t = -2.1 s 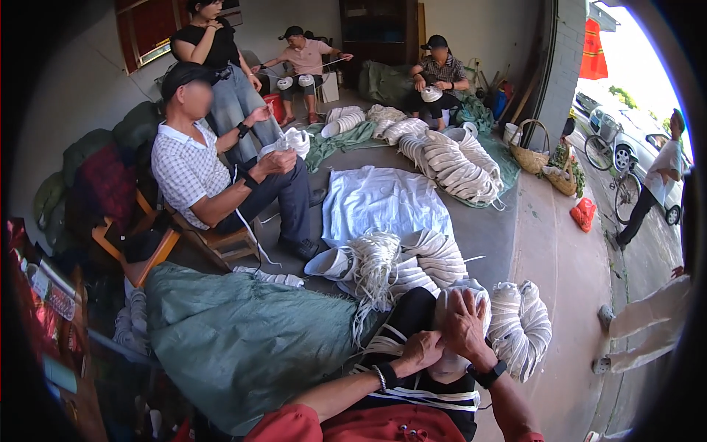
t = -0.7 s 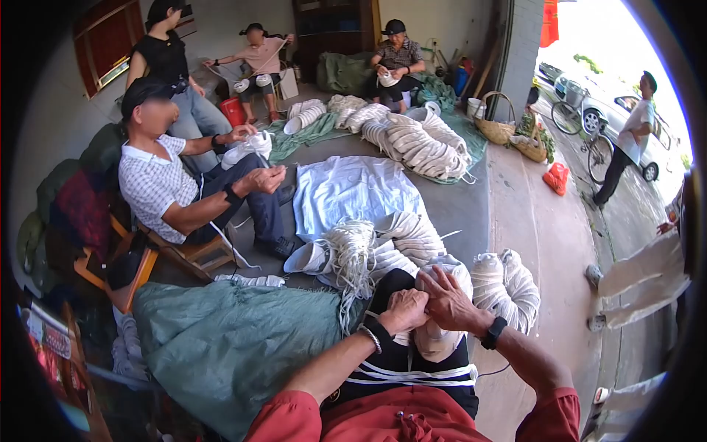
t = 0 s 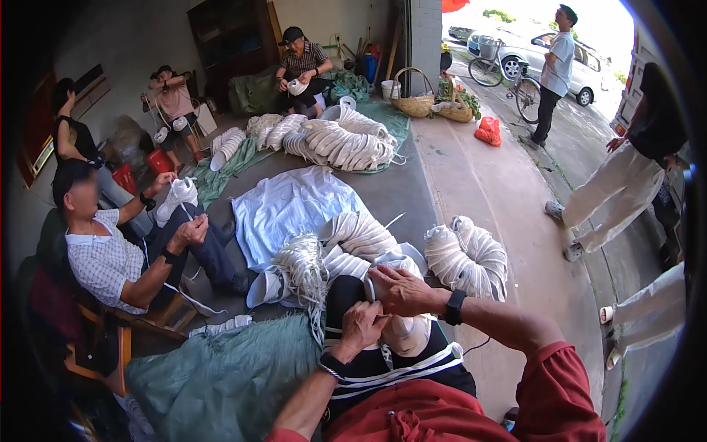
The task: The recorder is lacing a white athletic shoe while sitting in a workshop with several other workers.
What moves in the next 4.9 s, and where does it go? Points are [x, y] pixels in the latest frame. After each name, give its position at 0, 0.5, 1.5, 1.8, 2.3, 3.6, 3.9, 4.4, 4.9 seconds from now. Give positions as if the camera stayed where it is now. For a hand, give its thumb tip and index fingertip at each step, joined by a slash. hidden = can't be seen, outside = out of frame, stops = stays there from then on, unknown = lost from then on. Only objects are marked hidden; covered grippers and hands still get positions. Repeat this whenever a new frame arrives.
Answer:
flat white shoelace: [383, 331] [384, 334] [396, 299] [386, 322] [403, 317] [409, 300] [409, 300] stops
left hand: [388, 317]/[379, 313] [390, 318]/[385, 310] [400, 307]/[394, 297] [429, 353]/[419, 356] [416, 318]/[413, 321] [411, 302]/[408, 296] [407, 303]/[407, 297] stops
right hand: [387, 309]/[383, 301] [389, 313]/[382, 310] [404, 289]/[405, 286] [414, 291]/[409, 292] [414, 299]/[412, 293] [419, 313]/[413, 305] [418, 305]/[418, 302] stops

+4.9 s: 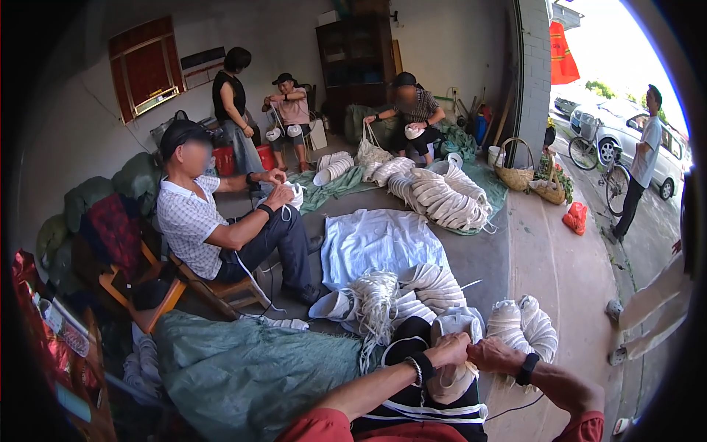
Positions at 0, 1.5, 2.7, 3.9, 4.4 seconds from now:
flat white shoelace: [467, 351] [466, 351] [434, 348] [433, 359] [444, 355]
left hand: [459, 352]/[463, 349] [464, 351]/[465, 346] [429, 340]/[429, 345] [430, 343]/[442, 335] [443, 347]/[441, 341]
right hand: [467, 356]/[470, 354] [466, 358]/[468, 353] [448, 353]/[438, 357] [439, 362]/[432, 356] [448, 363]/[444, 363]

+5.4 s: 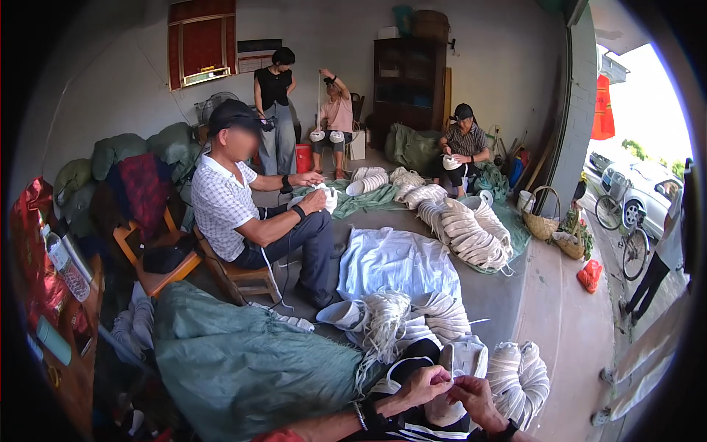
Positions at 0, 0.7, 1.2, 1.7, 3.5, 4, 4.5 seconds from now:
flat white shoelace: [452, 380] [445, 379] [442, 385] [438, 381] [556, 331] [571, 341] [567, 338]
left hand: [449, 383]/[447, 379] [443, 382]/[446, 378] [441, 376]/[439, 379] [437, 368]/[436, 372] [459, 386]/[458, 384] [473, 391]/[472, 389] [462, 383]/[463, 380]

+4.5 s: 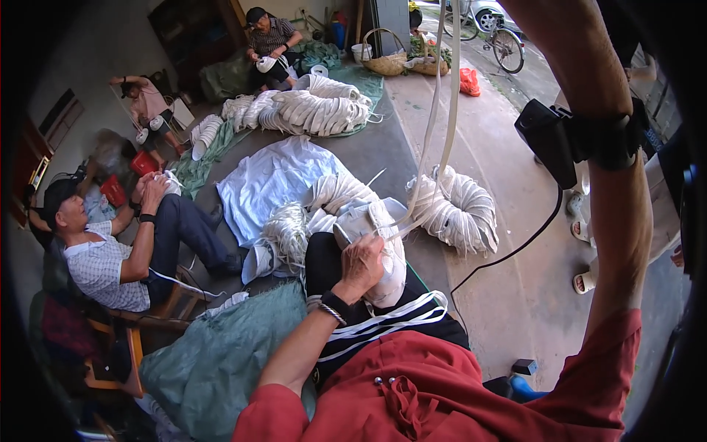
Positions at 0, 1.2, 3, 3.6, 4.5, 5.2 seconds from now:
flat white shoelace: [439, 144] [311, 227] [347, 191] [279, 186] [342, 180] [334, 174]
left hand: [380, 252]/[379, 249] [243, 163]/[261, 167] [364, 262]/[362, 260] [411, 294]/[410, 280] [365, 260]/[361, 259] [368, 257]/[357, 255]

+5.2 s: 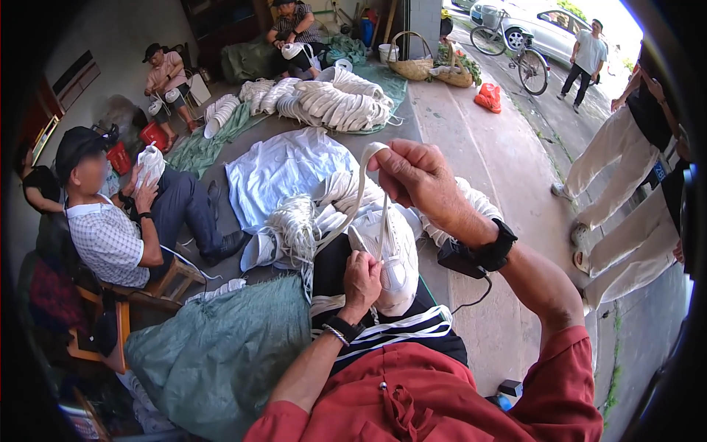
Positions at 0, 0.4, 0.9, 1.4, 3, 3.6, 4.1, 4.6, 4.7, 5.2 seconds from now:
flat white shoelace: [365, 177] [345, 197] [361, 211] [328, 218] [386, 262] [401, 264] [391, 261] [385, 263] stops
left hand: [381, 264]/[371, 261] [400, 276]/[357, 248] [408, 264]/[397, 249] [276, 161]/[303, 173] [154, 352]/[156, 356] [197, 349]/[199, 349] [366, 268]/[369, 275] [366, 268]/[366, 276] [367, 268]/[364, 273] [368, 266]/[362, 271]
right hand: [380, 153]/[373, 177] [359, 190]/[359, 219] [380, 206]/[374, 220] [397, 278]/[379, 274] [604, 203]/[603, 202] [612, 295]/[612, 294] [466, 244]/[464, 246] [406, 253]/[406, 253] [406, 254]/[406, 253] [397, 253]/[399, 250]

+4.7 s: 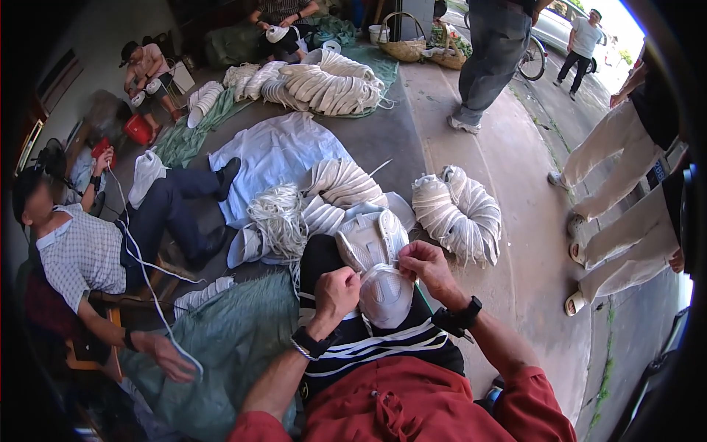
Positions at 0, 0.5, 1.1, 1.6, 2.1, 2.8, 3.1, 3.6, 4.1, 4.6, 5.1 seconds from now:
white athletic shoe: [378, 269] [378, 270] [377, 270] [376, 267] [383, 270] [378, 273] [381, 274] [400, 274] [383, 267] [384, 272] [385, 264]
flat white shoelace: [380, 267] [375, 269] [354, 293] [344, 287] [340, 272] [336, 261] [339, 261] [364, 268] [391, 299] [364, 268] [385, 267]
left hand: [358, 274]/[355, 279] [359, 273]/[352, 278] [357, 278]/[354, 293] [354, 282]/[342, 275] [351, 282]/[342, 259] [350, 279]/[339, 277] [352, 286]/[345, 283] [365, 271]/[365, 270] [443, 371]/[431, 374] [373, 269]/[380, 273] [391, 256]/[392, 266]
right hand: [402, 259]/[401, 258] [392, 258]/[394, 255] [351, 267]/[341, 242] [340, 268]/[339, 248] [347, 269]/[340, 256] [345, 273]/[339, 257] [348, 258]/[347, 246] [373, 261]/[372, 258] [380, 257]/[380, 252] [372, 258]/[388, 254] [394, 262]/[386, 257]

